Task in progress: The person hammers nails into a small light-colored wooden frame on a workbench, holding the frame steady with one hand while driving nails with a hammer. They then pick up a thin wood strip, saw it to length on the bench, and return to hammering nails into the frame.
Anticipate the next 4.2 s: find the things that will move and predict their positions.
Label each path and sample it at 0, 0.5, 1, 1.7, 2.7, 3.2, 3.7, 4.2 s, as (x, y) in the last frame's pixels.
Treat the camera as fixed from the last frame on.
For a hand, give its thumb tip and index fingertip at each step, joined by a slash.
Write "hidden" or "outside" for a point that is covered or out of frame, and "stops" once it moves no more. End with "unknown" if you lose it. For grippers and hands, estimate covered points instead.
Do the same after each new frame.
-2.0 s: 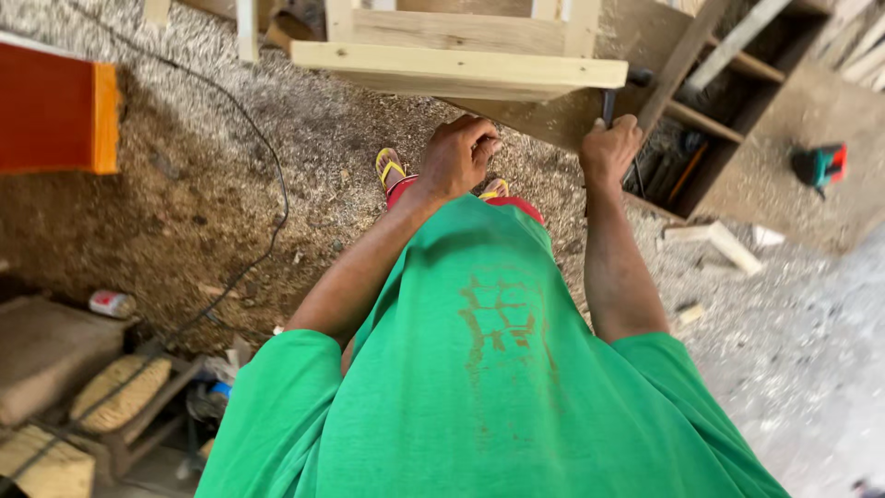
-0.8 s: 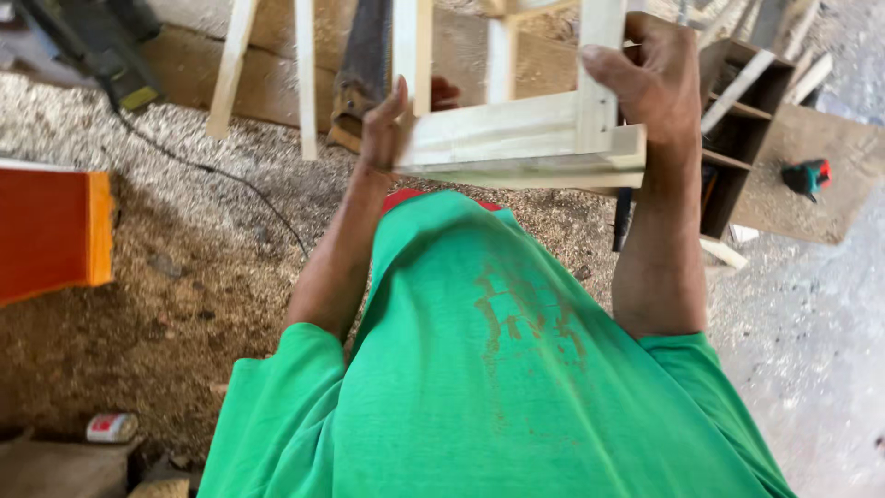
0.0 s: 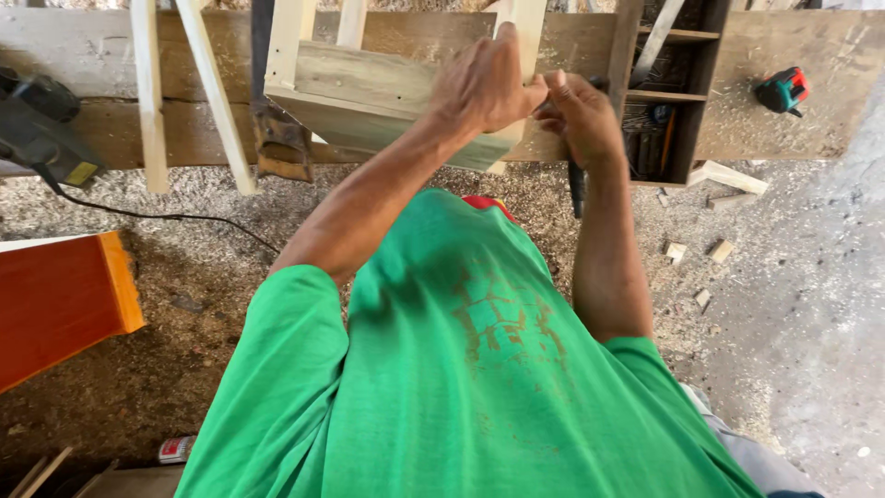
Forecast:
light wooden frame: (394, 86) (389, 74) (384, 62) stops
thin wood strip: (213, 86) (213, 86) (213, 86) (136, 68) (375, 69) (474, 10) (382, 56) (375, 46)
right hand: (564, 74)/(545, 80) (565, 23)/(527, 38) (359, 33)/(358, 33) outside (445, 73)/(462, 51) (487, 23)/(504, 18) (494, 81)/(507, 44) (509, 62)/(517, 31)

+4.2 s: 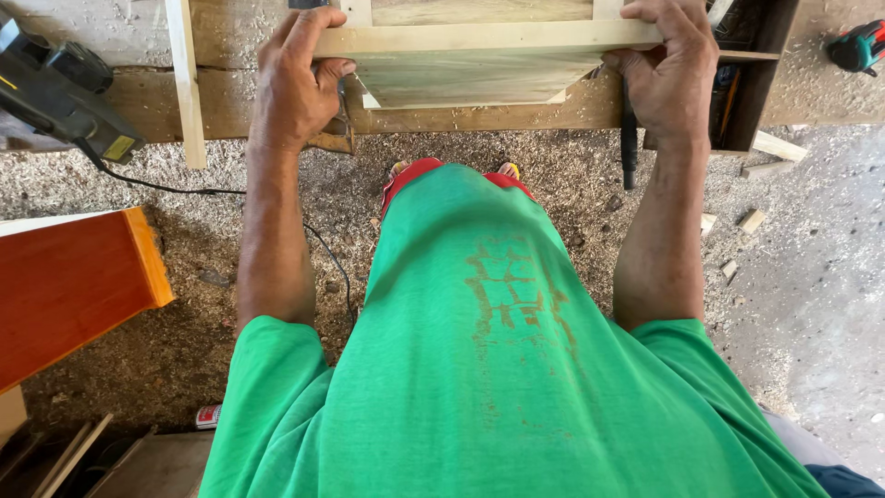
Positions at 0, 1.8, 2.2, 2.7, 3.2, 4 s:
thin wood strip: (481, 37) (459, 38) stops
right hand: (609, 49)/(627, 18) (723, 125)/(727, 115) (743, 122)/(747, 112) (714, 121)/(721, 107) (720, 117)/(728, 105) (746, 18)/outside

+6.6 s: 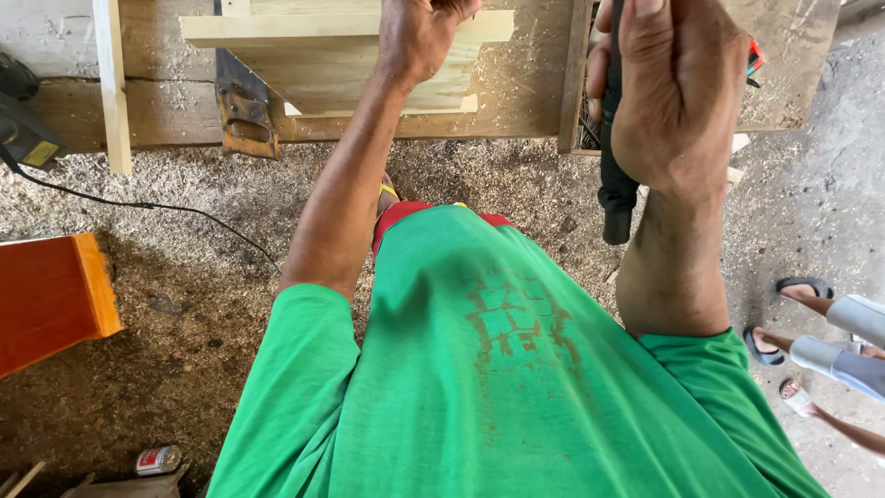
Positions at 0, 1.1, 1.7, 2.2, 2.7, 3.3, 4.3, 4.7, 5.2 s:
light wooden frame: (346, 62) (346, 62) (343, 66) (344, 66) (347, 64) (352, 63) (366, 62) stops
black claw hammer: (615, 97) (663, 84) (564, 77) (560, 74) (560, 70) (674, 54) (721, 45) (761, 49) (676, 49)
thin wood strip: (346, 28) (346, 28) (347, 31) (348, 27) (351, 28) (357, 27) stops
small metal nail: hidden (461, 1) (485, 2) stops
left hand: outside/(472, 3) (484, 13)/(477, 15) (452, 45)/(459, 12) (465, 42)/outside (464, 38)/outside (474, 43)/(466, 8) (485, 49)/(479, 17) (479, 45)/(475, 16) (472, 43)/(473, 17)
right hand: (662, 21)/(615, 46) (720, 13)/(672, 26) (569, 17)/(555, 63) (562, 9)/(549, 56) (564, 11)/(544, 50) outside/(662, 5) outside/(684, 2) outside/(684, 28) outside/(672, 15)

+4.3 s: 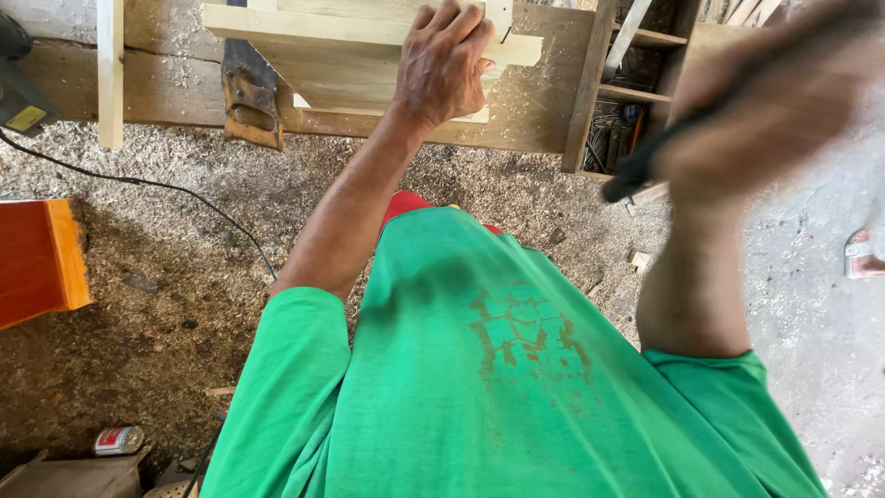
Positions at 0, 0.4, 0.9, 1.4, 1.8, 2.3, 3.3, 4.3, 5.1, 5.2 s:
light wooden frame: (366, 62) (362, 60) (363, 58) (362, 55) (359, 56) (359, 57) (362, 51) (340, 45) stops
black claw hammer: (712, 104) (749, 111) (670, 97) (665, 98) (549, 83) (551, 72) (553, 81) (459, 71) (350, 80) (336, 80)
small metal nail: hidden hidden hidden hidden hidden hidden hidden (425, 52) outside outside
left hand: (487, 63)/(484, 32) (481, 58)/(481, 30) (475, 55)/(478, 31) (475, 49)/(477, 14) (469, 54)/outside (472, 51)/outside (475, 37)/outside (440, 70)/(425, 73) outside outside
right hand: (742, 37)/(681, 56) (738, 48)/(680, 78) (707, 51)/(670, 64) (691, 52)/(647, 60) (563, 59)/(554, 93) (565, 46)/(555, 84) (575, 47)/(552, 87) (454, 38)/(403, 13) (339, 38)/(326, 24) (320, 39)/(313, 41)

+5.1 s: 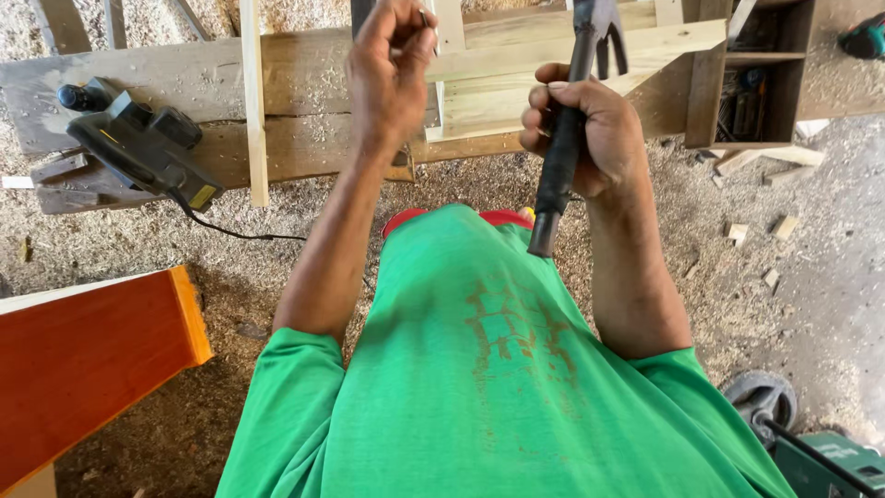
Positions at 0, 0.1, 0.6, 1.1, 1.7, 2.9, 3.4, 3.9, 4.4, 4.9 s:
black claw hammer: (571, 118) (567, 121) (578, 104) (541, 99) (552, 90) (644, 128) (690, 124) (851, 112) (728, 109) (715, 103)
small metal nail: (433, 39) (436, 42) (464, 49) (466, 53) hidden (471, 68) stops
left hand: (431, 28)/(429, 32) (437, 28)/(438, 31) (462, 45)/(463, 43) (462, 48)/(465, 52) (461, 51)/(461, 53) (611, 103)/(612, 90) (561, 33)/(565, 39) (567, 39)/(567, 41) (565, 42)/(565, 48) (558, 54)/(558, 57)
right hand: (565, 82)/(544, 72) (556, 87)/(538, 90) (571, 67)/(565, 107) (527, 68)/(541, 97) (540, 68)/(548, 99) (646, 108)/(610, 63) (693, 93)/(675, 80) outside/(832, 53) (756, 58)/(716, 91) (741, 65)/(715, 104)

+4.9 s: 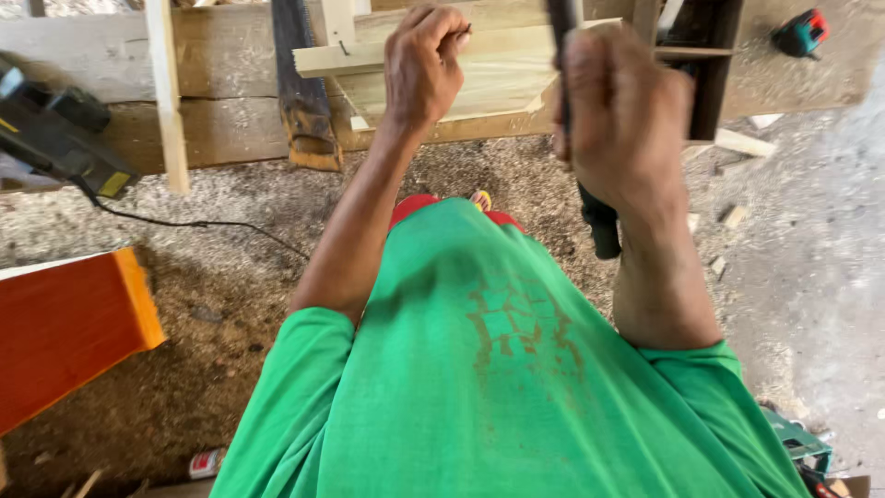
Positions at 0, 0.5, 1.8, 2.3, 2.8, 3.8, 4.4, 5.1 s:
light wooden frame: (477, 76) (477, 76) (477, 74) (476, 71) (474, 72) (478, 71) (485, 72) (458, 74)
black claw hammer: (570, 90) (542, 95) (738, 107) (660, 99) (614, 97) (607, 95) (623, 79) (495, 88)
left hand: (463, 32)/(463, 36) (458, 38)/(457, 34) (455, 62)/(444, 31) (453, 63)/(444, 32) (454, 60)/(442, 31) (456, 57)/(440, 30) (457, 59)/(441, 31) (371, 65)/(346, 22)
right hand: (585, 52)/(573, 91) (537, 66)/(533, 108) (705, 55)/(645, 93) (673, 30)/(632, 80) (620, 45)/(594, 94) (623, 47)/(599, 78) (620, 33)/(580, 84) (481, 56)/(493, 101)

